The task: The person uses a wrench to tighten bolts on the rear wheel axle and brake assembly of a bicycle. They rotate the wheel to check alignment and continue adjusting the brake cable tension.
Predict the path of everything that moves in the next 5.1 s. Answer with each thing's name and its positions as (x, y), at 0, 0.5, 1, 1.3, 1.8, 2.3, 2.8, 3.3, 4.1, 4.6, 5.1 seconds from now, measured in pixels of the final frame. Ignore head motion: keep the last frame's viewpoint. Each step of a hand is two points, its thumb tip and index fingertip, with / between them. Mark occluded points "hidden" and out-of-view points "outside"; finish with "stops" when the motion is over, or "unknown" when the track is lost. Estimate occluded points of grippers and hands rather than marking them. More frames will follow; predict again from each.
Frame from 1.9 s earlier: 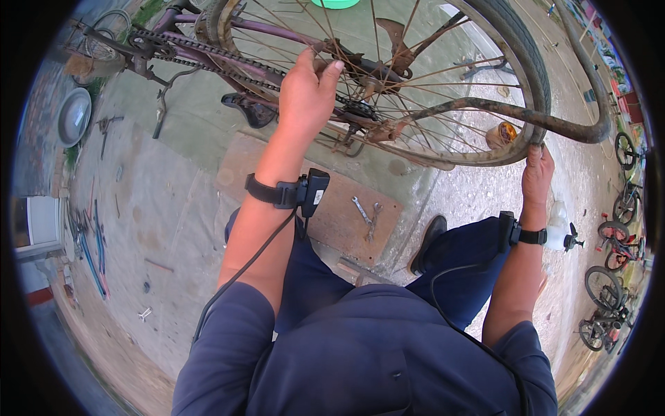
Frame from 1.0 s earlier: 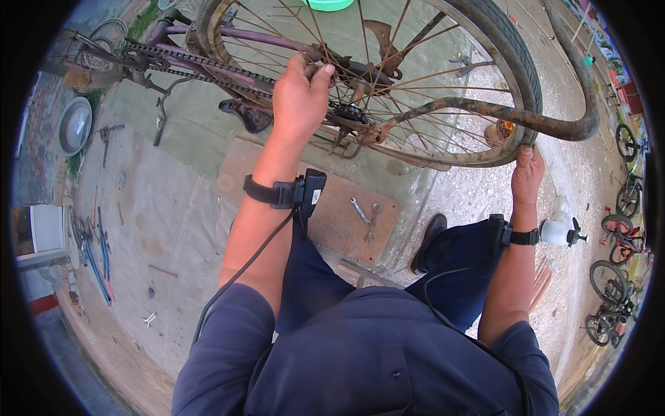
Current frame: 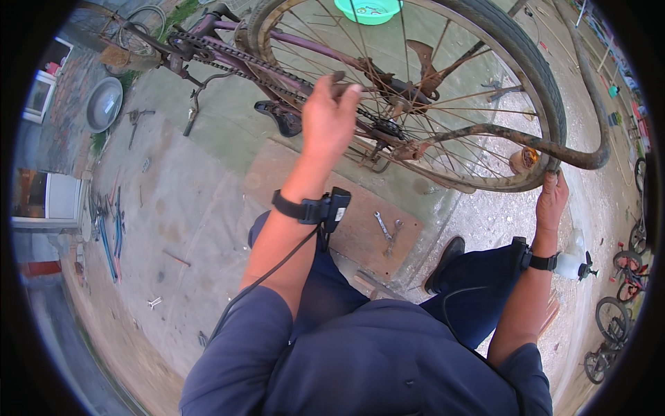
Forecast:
purple bicycle: (338, 78) (348, 85) (348, 86) (344, 86) (350, 86) (351, 89) (350, 79) (350, 79) outside outside outside
large silver wrench: hidden hidden hidden hidden hidden (523, 224) (546, 214) (574, 62) (509, 67) (439, 107) (416, 107)
left hand: (353, 87)/(340, 77) (304, 83)/(301, 85) (305, 89)/(304, 97) (305, 91)/(310, 102) (308, 94)/(315, 102) (314, 121)/(321, 129) (346, 161)/(345, 166) (324, 140)/(327, 141) outside outside outside
right hand: (547, 169)/(544, 162) (547, 168)/(542, 164) (543, 169)/(544, 165) (536, 171)/(540, 165) (545, 175)/(545, 167) (549, 207)/(529, 205) (578, 211)/(557, 211) (594, 92)/(580, 75) (538, 78)/(520, 78) (456, 108)/(443, 109) (433, 106)/(420, 106)

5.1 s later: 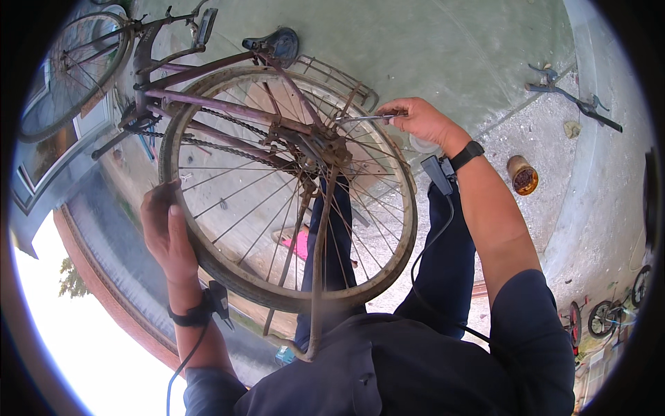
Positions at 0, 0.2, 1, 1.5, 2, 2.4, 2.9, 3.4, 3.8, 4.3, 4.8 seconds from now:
purple bicycle: (237, 130) (235, 127) (231, 126) (232, 128) (227, 129) stops
large silver wrench: (368, 118) (363, 121) (365, 125) (365, 130) (361, 143) (311, 116) (336, 110) (352, 107) (366, 128) (373, 120) (344, 129)
left hand: (174, 207)/(166, 184) (174, 208)/(165, 186) (174, 212)/(165, 192) (175, 212)/(164, 191) (177, 214)/(168, 193) (178, 217)/(168, 194) (178, 221)/(168, 200) (176, 219)/(165, 197) (175, 218)/(166, 197) stops
right hand: (389, 122)/(377, 114) (381, 124)/(372, 115) (377, 129)/(367, 120) (377, 137)/(369, 129) (381, 155)/(368, 141) (312, 111)/(309, 110) (315, 61)/(323, 64) (362, 91)/(369, 104) (378, 110)/(382, 121) (397, 119)/(391, 113) (375, 127)/(359, 129)

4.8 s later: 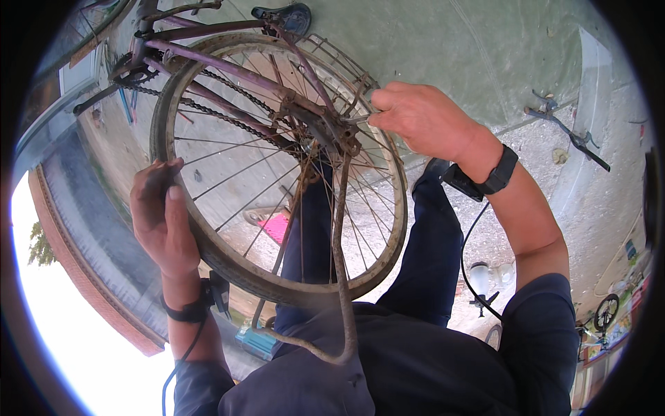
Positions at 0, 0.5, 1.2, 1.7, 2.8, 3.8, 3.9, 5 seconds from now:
purple bicycle: (239, 96) (239, 95) (237, 95) (232, 99) (241, 102) (241, 102) (241, 102) (261, 109)
large silver wrench: (364, 119) (354, 119) hidden hidden (420, 274) (388, 204) (388, 203) (395, 212)
left hand: (171, 190)/(163, 165) (174, 192)/(164, 165) (177, 193)/(170, 171) (181, 196)/(171, 175) (167, 193)/(159, 173) (281, 109)/(285, 102) (282, 106)/(286, 99) (207, 65)/(247, 57)
right hand: (396, 123)/(380, 121) (380, 128)/(378, 127) (336, 110)/(336, 106) (307, 58)/(304, 57) (413, 286)/(414, 280) (386, 210)/(382, 204) (387, 209)/(383, 203) (391, 218)/(389, 211)

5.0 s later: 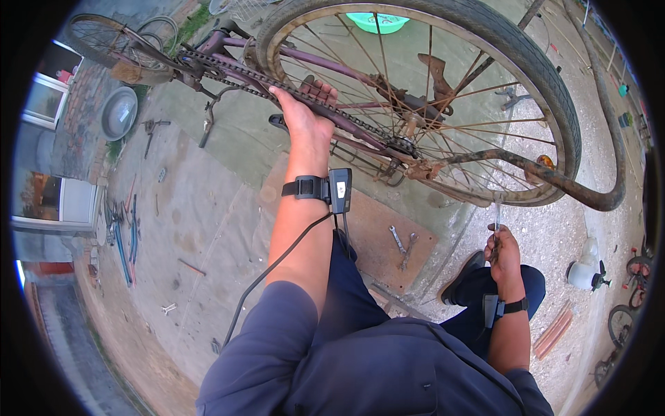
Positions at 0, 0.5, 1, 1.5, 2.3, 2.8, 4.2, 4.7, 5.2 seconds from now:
purple bicycle: (348, 96) (351, 97) (355, 98) (356, 99) (358, 100) (356, 100) (353, 103) (340, 93) (328, 98)
large silver wrench: (497, 222) (495, 222) (494, 223) (486, 221) (434, 215) (417, 195) (401, 186) (392, 182) (394, 192)
right hand: (498, 231)/(491, 228) (496, 231)/(488, 227) (495, 231)/(488, 227) (487, 229)/(480, 226) (438, 222)/(434, 221) (423, 209)/(422, 196) (398, 195)/(404, 201) (375, 192)/(373, 196) (381, 204)/(379, 213)

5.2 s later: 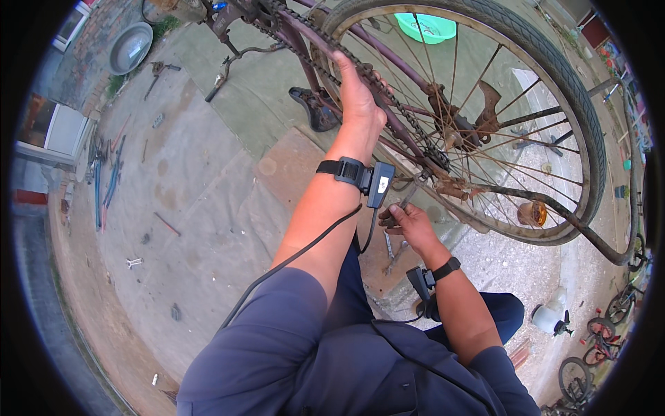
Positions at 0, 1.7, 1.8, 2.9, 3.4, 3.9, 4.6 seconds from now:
purple bicycle: (390, 88) (402, 100) (392, 96) (362, 107) (395, 97) (383, 88) (373, 81)
large silver wrench: (407, 198) (431, 206) (431, 206) (407, 188) (445, 231) (430, 213) (415, 245)
left hand: (329, 56)/(368, 69) (322, 59)/(367, 69) (323, 58)/(365, 68) (323, 56)/(364, 70) (321, 53)/(359, 65) (336, 43)/(354, 49) (321, 40)/(337, 57)
right hand: (392, 206)/(387, 214) (437, 218)/(428, 221) (437, 218)/(428, 220) (395, 198)/(396, 207) (445, 242)/(443, 250) (431, 225)/(426, 222) (414, 253)/(412, 246)

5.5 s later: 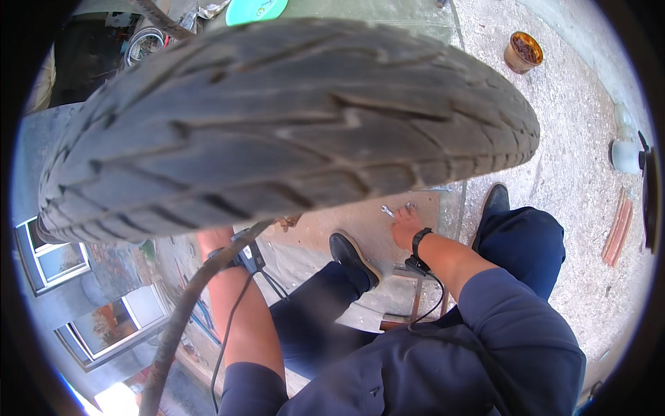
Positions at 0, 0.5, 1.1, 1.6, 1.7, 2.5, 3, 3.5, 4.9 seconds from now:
purple bicycle: (239, 156) (225, 151) (228, 153) (259, 180) (258, 187) (266, 197) (224, 165) stops
small silver wrench: (392, 213) (392, 213) (395, 217) hidden hidden hidden (379, 227) (340, 265) (344, 195)
left hand: (163, 179)/(182, 158) (166, 185)/(185, 161) (160, 179)/(179, 154) (165, 180)/(186, 156) (166, 180)/(187, 157) (171, 188)/(191, 166) (198, 211)/(215, 195) (354, 253)/(373, 251) (348, 260)/(349, 241)
right hand: (399, 233)/(397, 228) (400, 228)/(401, 220) (404, 233)/(404, 227) (411, 220)/(411, 221) (412, 219)/(412, 221) (404, 223)/(406, 224) (382, 227)/(384, 226) (372, 265)/(371, 263) (391, 180)/(386, 180)

